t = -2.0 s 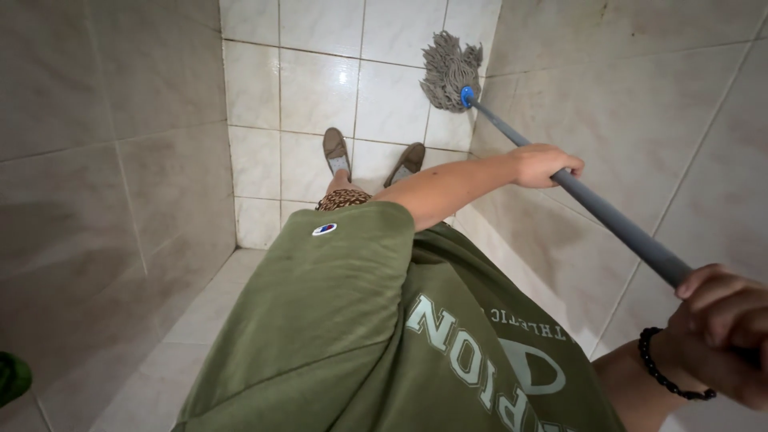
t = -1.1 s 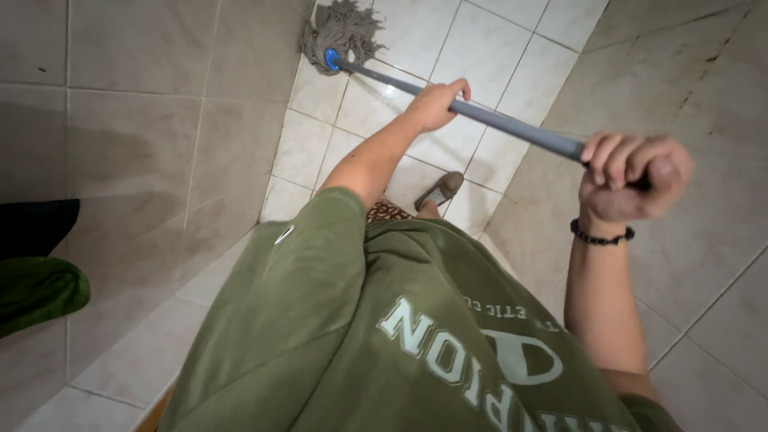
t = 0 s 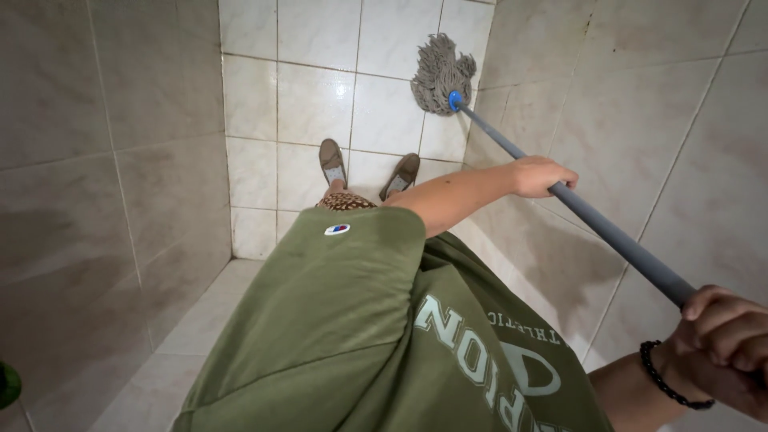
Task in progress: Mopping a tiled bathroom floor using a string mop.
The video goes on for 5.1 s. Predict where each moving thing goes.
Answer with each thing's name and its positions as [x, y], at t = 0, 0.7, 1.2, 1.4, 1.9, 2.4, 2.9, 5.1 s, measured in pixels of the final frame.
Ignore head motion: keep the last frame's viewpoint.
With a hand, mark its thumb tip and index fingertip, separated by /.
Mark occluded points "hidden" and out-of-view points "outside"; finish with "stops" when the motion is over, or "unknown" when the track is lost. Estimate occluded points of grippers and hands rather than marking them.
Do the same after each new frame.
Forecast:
string mop with gray handle: [506, 145] [364, 103] [328, 92] [366, 102] [526, 141] [505, 136] [391, 115] [407, 128]
left hand: [554, 192]/[565, 188] [423, 122]/[433, 113] [390, 111]/[399, 102] [425, 131]/[436, 121] [569, 182]/[584, 178] [551, 187]/[555, 179] [454, 146]/[456, 137] [468, 151]/[475, 134]
right hand: outside/[741, 357] [623, 196]/[602, 204] [570, 158]/[555, 181] [638, 204]/[613, 223] outside [735, 337]/[714, 349] [647, 255]/[635, 257] [728, 197]/[695, 213]

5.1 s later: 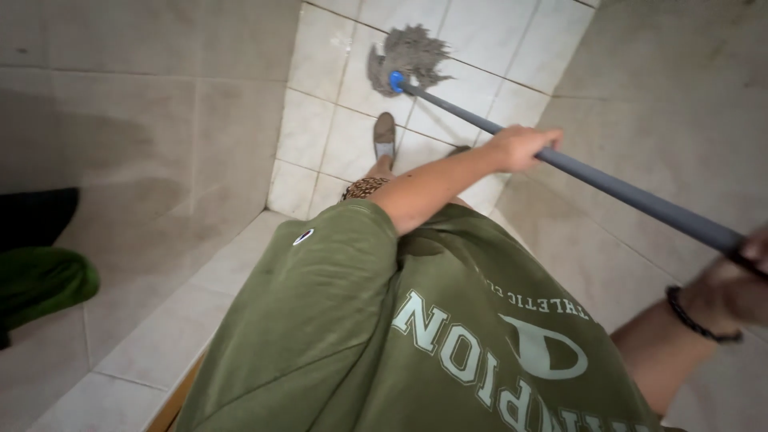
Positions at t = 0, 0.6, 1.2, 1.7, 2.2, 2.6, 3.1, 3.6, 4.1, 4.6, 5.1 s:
string mop with gray handle: [482, 124] [393, 88] [502, 139] [592, 175] [518, 164] [408, 136] [428, 150] [565, 196] [551, 195] [425, 129] [428, 125]
left hand: [540, 161]/[554, 145] [455, 112]/[463, 100] [549, 175]/[559, 170] [650, 228]/[667, 219] [565, 210]/[576, 202] [463, 157]/[471, 144] [470, 169]/[486, 158] [598, 237]/[612, 236] [575, 240]/[583, 240] [463, 155]/[475, 145] [464, 150]/[472, 146]
right hand: outside/[767, 277] [717, 147]/[666, 163] outside unknown

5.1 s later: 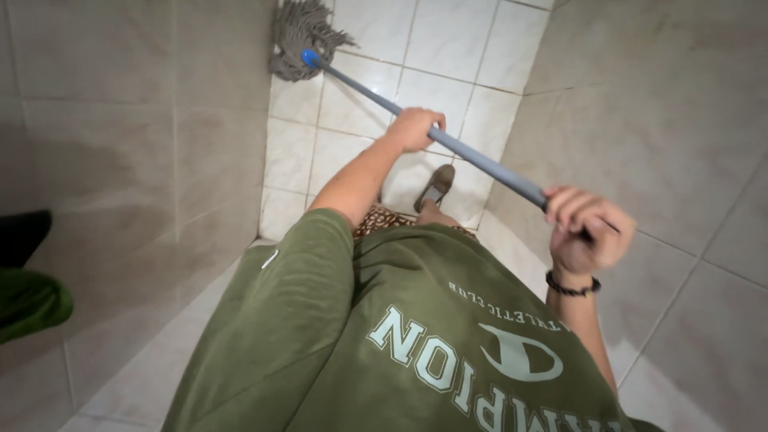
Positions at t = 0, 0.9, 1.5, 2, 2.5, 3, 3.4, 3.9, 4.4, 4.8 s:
string mop with gray handle: [389, 106] [567, 153] [469, 117] [348, 71] [420, 110] [574, 170] [622, 120] outside outside outside
left hand: [433, 135]/[440, 131] [598, 211]/[592, 205] [519, 164]/[517, 160] [403, 98]/[396, 94] [466, 151]/[459, 147] [579, 229]/[570, 222] [580, 189]/[577, 182] [564, 27]/[574, 20] outside [544, 99]/[535, 77]
right hand: [594, 219]/[574, 228] outside/[767, 353] [750, 286]/[704, 284] [520, 160]/[501, 171] [642, 258]/[603, 269] outside/[764, 409] [748, 339]/[736, 340] [600, 45]/[610, 49] outside [547, 106]/[543, 108]

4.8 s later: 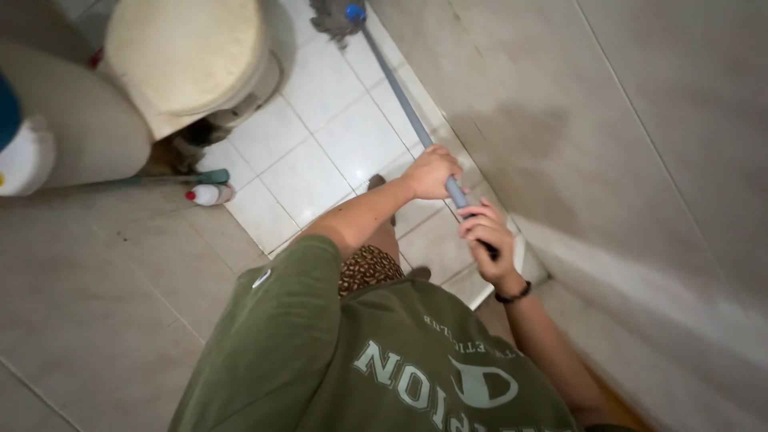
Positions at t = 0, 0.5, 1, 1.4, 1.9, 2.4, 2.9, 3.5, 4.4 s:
string mop with gray handle: [410, 115] [532, 319] [545, 359] [471, 294] [402, 207] [414, 259] [460, 380] [484, 383] [428, 227]
left hand: [466, 195]/[446, 184] [581, 410]/[578, 394] [558, 417]/[552, 408] [493, 361]/[484, 349] [430, 269]/[428, 260] [422, 303]/[430, 306] outside outside [443, 280]/[447, 277]
right hand: [471, 240]/[470, 243] outside outside outside [469, 424]/[460, 420] outside outside outside outside

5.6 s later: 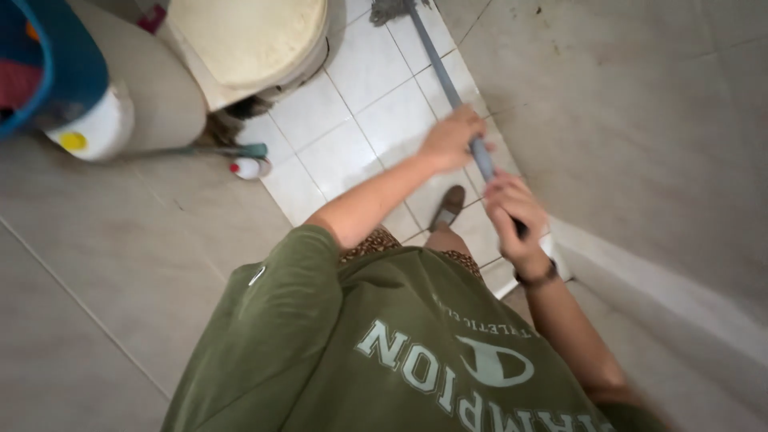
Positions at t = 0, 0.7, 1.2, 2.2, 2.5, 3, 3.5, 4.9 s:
string mop with gray handle: [448, 86] [493, 116] outside outside outside [465, 46] [515, 139] [484, 229]
left hand: [491, 148]/[476, 140] [537, 186]/[530, 185] [459, 38]/[458, 28] [376, 23]/outside [417, 26]/outside [519, 121]/[523, 100] [581, 184]/[584, 166] [566, 272]/[582, 258]
right hand: [494, 206]/[494, 215] [586, 262]/[592, 263] [482, 77]/[477, 52] outside [457, 27]/outside [581, 187]/[581, 149] [700, 246]/[680, 213] [759, 350]/[762, 325]

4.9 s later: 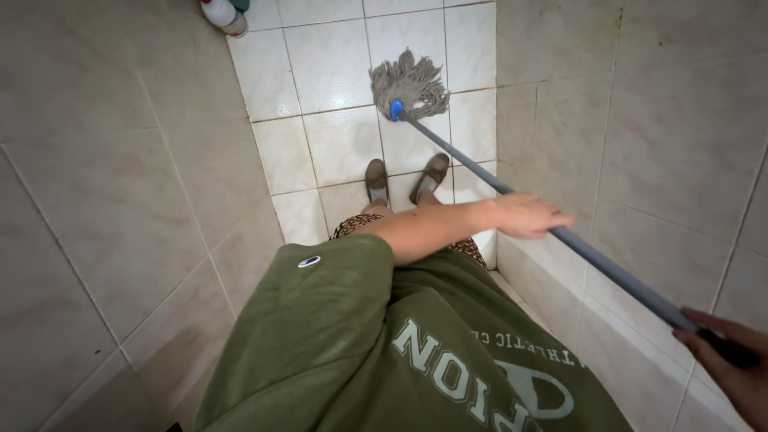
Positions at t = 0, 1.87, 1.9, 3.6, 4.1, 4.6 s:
string mop with gray handle: [480, 172] [491, 191] [486, 185] [581, 223] [517, 174] [403, 160]
left hand: [544, 235]/[564, 225] [567, 229]/[579, 218] [560, 224]/[572, 212] [645, 276]/[649, 266] [583, 212]/[592, 205] [464, 156]/[462, 147]
right hand: [681, 335]/[689, 317] [737, 232]/[742, 246] [737, 232]/[742, 246] unknown

